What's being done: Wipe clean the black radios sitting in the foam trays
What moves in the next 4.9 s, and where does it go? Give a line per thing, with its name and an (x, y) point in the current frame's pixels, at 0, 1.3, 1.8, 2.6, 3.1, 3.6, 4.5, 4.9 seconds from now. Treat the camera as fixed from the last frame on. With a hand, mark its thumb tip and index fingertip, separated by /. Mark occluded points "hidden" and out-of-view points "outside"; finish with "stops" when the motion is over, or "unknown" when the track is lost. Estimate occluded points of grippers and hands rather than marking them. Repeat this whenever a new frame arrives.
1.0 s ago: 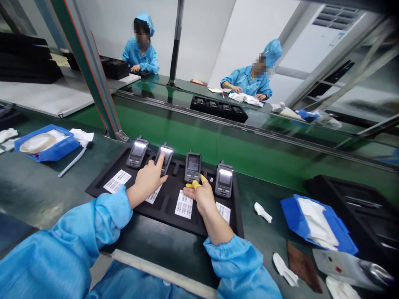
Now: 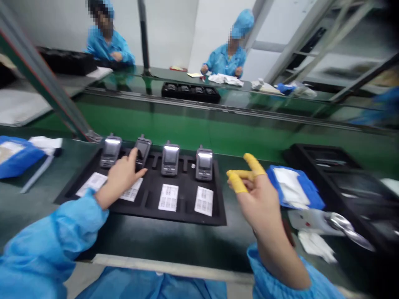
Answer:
small white wipe: hidden (229, 160) (201, 174) (203, 153) (205, 180) (198, 170) (171, 154) (167, 152)
left hand: (143, 168)/(134, 150) (214, 213)/(210, 190) (215, 212)/(210, 189) (214, 210)/(208, 191) (214, 211)/(209, 191) (213, 211)/(207, 193) (177, 205)/(173, 184) (177, 204)/(173, 185)
right hand: (231, 176)/(245, 157) (243, 168)/(233, 165) (211, 171)/(203, 173) (212, 153)/(207, 157) (218, 177)/(210, 180) (208, 172)/(200, 174) (181, 158)/(175, 162) (175, 157)/(172, 161)

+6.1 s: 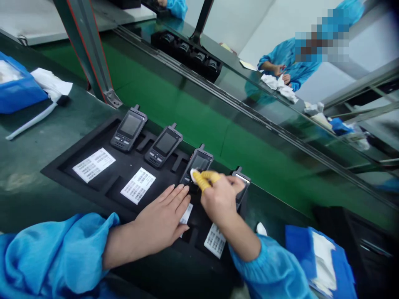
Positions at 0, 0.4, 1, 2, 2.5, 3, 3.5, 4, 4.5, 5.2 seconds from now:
small white wipe: (193, 174) (189, 180) (183, 169) (164, 134) (165, 134) (160, 163) (158, 149) (144, 139) (123, 143) (134, 123)
left hand: (188, 226)/(190, 199) (187, 223)/(190, 201) (148, 194)/(151, 172) (150, 196)/(149, 181) (150, 194)/(147, 182) (151, 197)/(149, 184) (149, 197)/(150, 185) (102, 173)/(114, 171) (105, 174)/(119, 167) (111, 175)/(119, 171)
right hand: (207, 181)/(196, 179) (199, 190)/(189, 186) (196, 181)/(184, 176) (173, 146)/(168, 151) (176, 143)/(171, 150) (168, 174)/(160, 175) (166, 157)/(162, 162) (156, 149)/(146, 147) (135, 143)/(131, 148) (145, 129)/(143, 137)

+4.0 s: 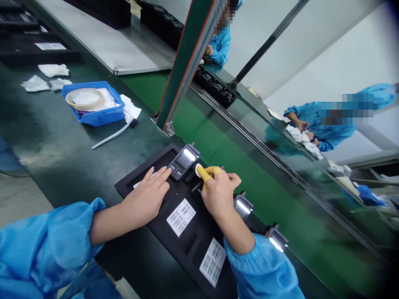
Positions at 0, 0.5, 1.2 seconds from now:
small white wipe: (198, 169) (177, 167) (190, 152)
right hand: (209, 182)/(198, 177) (190, 171)/(183, 173) (200, 160)/(195, 166)

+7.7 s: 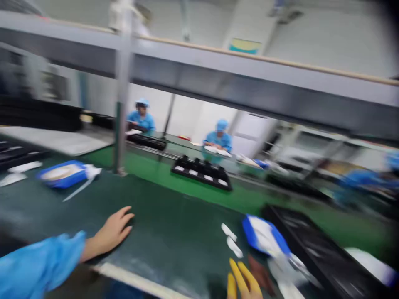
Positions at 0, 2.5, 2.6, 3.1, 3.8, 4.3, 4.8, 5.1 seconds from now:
black foam tray: hidden (224, 209) (198, 208) (162, 208) (166, 199) stops
black radio: hidden (236, 217) (208, 214) (174, 214) (179, 214) (180, 211) (179, 204) (177, 204)
black radio: hidden (272, 241) (236, 228) (193, 219) (195, 219) (194, 213) stops
left hand: (129, 225)/(135, 218) (170, 169)/(166, 165) (145, 178)/(141, 174) (117, 200)/(114, 196) (179, 214)/(177, 215) (182, 207)/(176, 211) (180, 206)/(175, 201) (174, 201)/(176, 198)

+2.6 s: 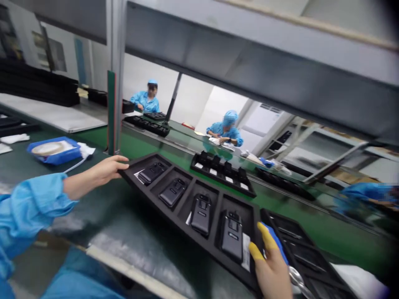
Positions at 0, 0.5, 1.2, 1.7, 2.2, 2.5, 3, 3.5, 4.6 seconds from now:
black foam tray: (190, 208) (151, 201) (155, 192) stops
black radio: (201, 213) (162, 204) (169, 204) (172, 199) (172, 191) (169, 191) stops
black radio: (231, 234) (183, 214) (186, 213) (186, 207) (186, 207) (185, 209) (185, 209) (186, 209) (196, 210)
left hand: (134, 165)/(130, 159) (102, 185)/(99, 180) (169, 207)/(168, 207) (173, 200)/(167, 203) (172, 198)/(167, 192) (166, 193)/(169, 189) (165, 193)/(171, 193) (167, 191)/(171, 194) (167, 199)/(165, 193)
right hand: (252, 240)/(260, 224) (199, 220)/(202, 209) (188, 217)/(192, 218) (183, 214)/(192, 207) (183, 216)/(191, 208) (183, 217)/(190, 210) (183, 217)/(189, 209) (183, 216)/(189, 209) (192, 216)/(203, 212)

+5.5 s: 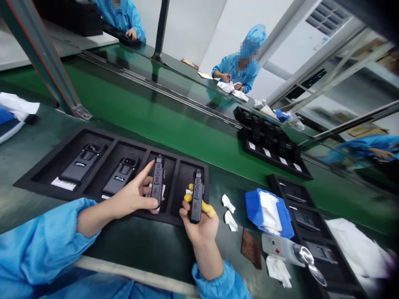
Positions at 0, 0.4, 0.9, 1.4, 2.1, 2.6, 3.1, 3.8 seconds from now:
small white wipe: (231, 221) (231, 221) (231, 221) (231, 221) (231, 221) (231, 221) (231, 218) (199, 211)
black radio: (157, 184) (160, 184) (159, 186) (155, 172) (167, 156) stops
black radio: (197, 197) (195, 198) (194, 200) (201, 189) (208, 197) (194, 197) (188, 196) (186, 200)
left hand: (159, 202)/(154, 161) (159, 213)/(152, 162) (160, 211)/(151, 164) (153, 162)/(162, 168) (165, 166)/(160, 149) (198, 219)/(201, 205) (191, 222)/(182, 183) (191, 230)/(182, 185)
right hand: (202, 202)/(196, 197) (200, 204)/(195, 197) (198, 205)/(195, 198) (206, 198)/(204, 188) (213, 203)/(211, 200) (194, 214)/(189, 201) (232, 224)/(227, 226) (212, 226)/(201, 213)

